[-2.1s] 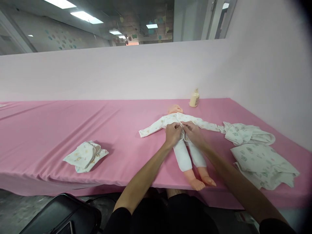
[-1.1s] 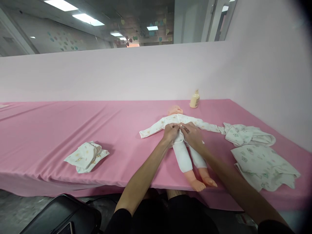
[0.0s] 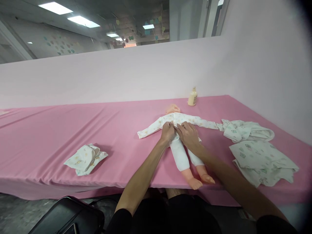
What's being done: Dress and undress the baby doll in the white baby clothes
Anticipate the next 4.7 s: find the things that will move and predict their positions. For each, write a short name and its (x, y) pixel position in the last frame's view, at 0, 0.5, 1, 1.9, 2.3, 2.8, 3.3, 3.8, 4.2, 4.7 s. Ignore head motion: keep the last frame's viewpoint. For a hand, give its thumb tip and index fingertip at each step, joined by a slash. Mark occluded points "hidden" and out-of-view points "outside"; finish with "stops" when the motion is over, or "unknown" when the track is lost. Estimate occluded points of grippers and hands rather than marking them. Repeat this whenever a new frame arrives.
baby doll: (180, 136) (180, 136) (180, 136) (179, 134) (178, 132) stops
white printed baby pants: (86, 159) (86, 159) (86, 159) (86, 159) (86, 159) (86, 159) (86, 159) (86, 159) (83, 157) (102, 160)
left hand: (173, 122)/(174, 127) (175, 123)/(176, 128) (175, 125)/(177, 130) (167, 125)/(166, 130) (169, 117)/(170, 122) (167, 133)/(165, 127) (171, 135)/(173, 137) (165, 136)/(165, 135) (104, 156)/(104, 153) (95, 157)/(99, 150)
right hand: (177, 128)/(175, 126) (178, 128)/(175, 127) (179, 128)/(176, 131) (190, 122)/(190, 125) (185, 122)/(186, 126) (190, 139)/(186, 135) (192, 136)/(187, 137) (187, 142)/(188, 139) (189, 140)/(188, 139) (204, 161)/(201, 158)

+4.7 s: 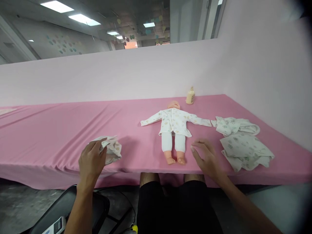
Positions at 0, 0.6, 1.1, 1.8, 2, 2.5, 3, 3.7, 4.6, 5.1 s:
white printed baby pants: (109, 149) outside outside outside outside outside outside outside (181, 217) (179, 207)
left hand: (105, 145)/(107, 140) outside/(175, 230) (150, 228)/(148, 208) outside outside outside outside outside (164, 180)/(158, 180) (167, 169)/(162, 171)
right hand: (194, 148)/(192, 146) outside outside (217, 220)/(212, 198) (224, 205)/(220, 194) (215, 204)/(211, 189) (218, 206)/(210, 195) outside (193, 181)/(205, 187) (186, 165)/(195, 169)

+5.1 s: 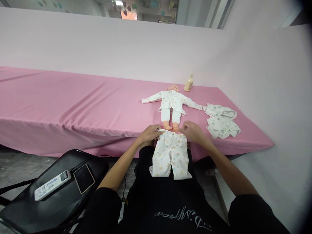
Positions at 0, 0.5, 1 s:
white printed baby pants: (171, 152) (167, 151) (165, 149)

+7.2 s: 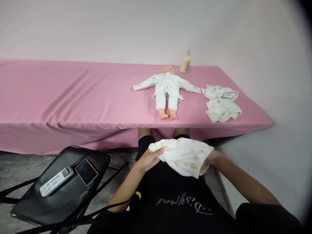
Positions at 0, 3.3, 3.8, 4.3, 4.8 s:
white printed baby pants: (183, 156) (163, 123) (163, 124) (162, 116) (162, 118)
left hand: (165, 148)/(170, 142) (154, 101)/(158, 101) (155, 103)/(159, 100) (154, 103)/(157, 97) (153, 103)/(156, 99)
right hand: (184, 142)/(186, 136) (156, 106)/(160, 101) (162, 111)/(162, 109) (163, 97)/(162, 96) (159, 110)/(158, 103)

